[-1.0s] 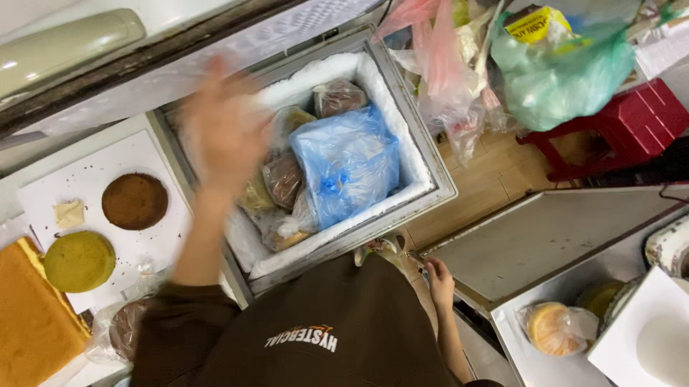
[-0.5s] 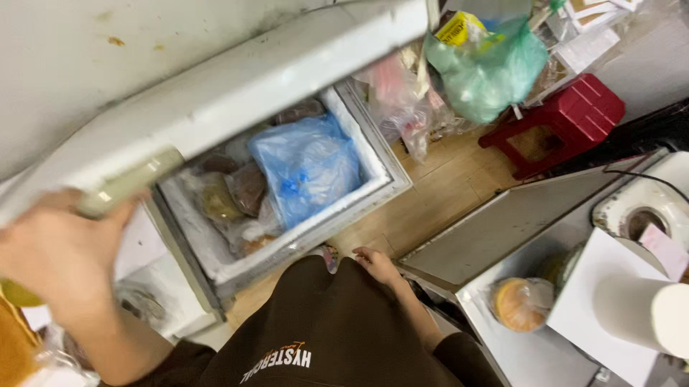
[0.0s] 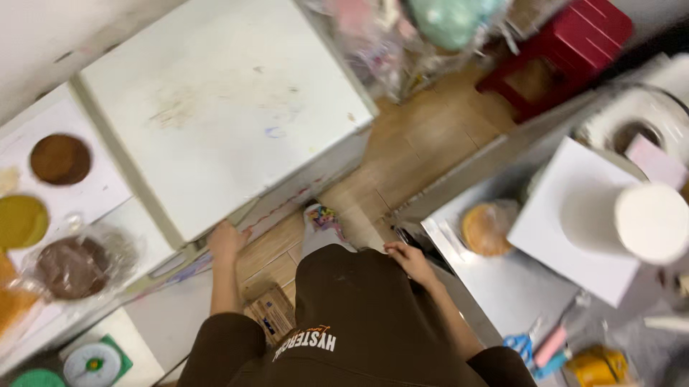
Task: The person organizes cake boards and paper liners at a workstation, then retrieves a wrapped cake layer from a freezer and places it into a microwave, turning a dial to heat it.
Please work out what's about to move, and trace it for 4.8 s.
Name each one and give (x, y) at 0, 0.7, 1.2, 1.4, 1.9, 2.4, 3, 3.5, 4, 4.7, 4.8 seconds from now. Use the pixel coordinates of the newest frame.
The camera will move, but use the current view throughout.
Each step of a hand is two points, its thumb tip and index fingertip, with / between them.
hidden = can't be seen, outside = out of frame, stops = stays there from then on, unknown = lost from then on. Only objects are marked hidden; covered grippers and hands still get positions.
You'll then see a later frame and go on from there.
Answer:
white chest freezer lid: (224, 113) (234, 95) stops
plastic-wrapped yellow cake layer: (488, 229) (479, 209) (406, 191) (375, 163) (388, 107) (449, 80) (683, 40) outside (673, 153) (629, 99) (610, 101)
left hand: (255, 225)/(229, 224) (452, 222)/(450, 195) (409, 177)/(403, 140) (388, 137)/(378, 113) (364, 105)/(370, 91) (407, 79)/(430, 69) (497, 64)/(511, 45) outside (614, 1)/outside outside (582, 5)/(557, 3)
right hand: (390, 250)/(386, 247) (482, 219)/(500, 218) (422, 196)/(424, 180) (391, 176)/(401, 152) (421, 119)/(423, 111) (496, 125)/(454, 104) (648, 89)/(665, 75) outside outside/(685, 151) (647, 80)/(604, 62) (631, 74)/(586, 58)

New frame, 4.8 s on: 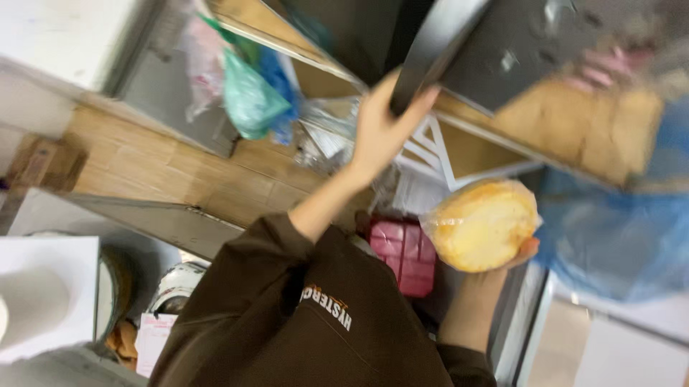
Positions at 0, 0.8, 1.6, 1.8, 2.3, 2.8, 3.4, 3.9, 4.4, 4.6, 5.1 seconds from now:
black microwave door: (371, 38) (123, 211) (374, 40) (407, 34) (407, 34) (407, 34) (407, 34) hidden hidden hidden hidden
silver microwave timer dial: (508, 61) (508, 61) (508, 61) (542, 157) (555, 112) (612, 16) hidden hidden hidden hidden hidden
left hand: (426, 105)/(412, 90) (122, 311)/(98, 282) (452, 143)/(449, 119) (449, 164)/(451, 142) (388, 175)/(387, 164) (385, 145)/(381, 135) (272, 149)/(269, 143) (51, 190)/(27, 188) (17, 274)/(18, 274) (7, 258)/(10, 259) outside
right hand: (525, 214)/(512, 175) (273, 69)/(267, 36) (512, 171)/(520, 178) (535, 159)/(531, 178) (548, 111)/(540, 132) (498, 119)/(486, 119) (384, 197)/(374, 189) (248, 222)/(239, 224) (139, 220)/(140, 223) (64, 225)/(69, 229) outside

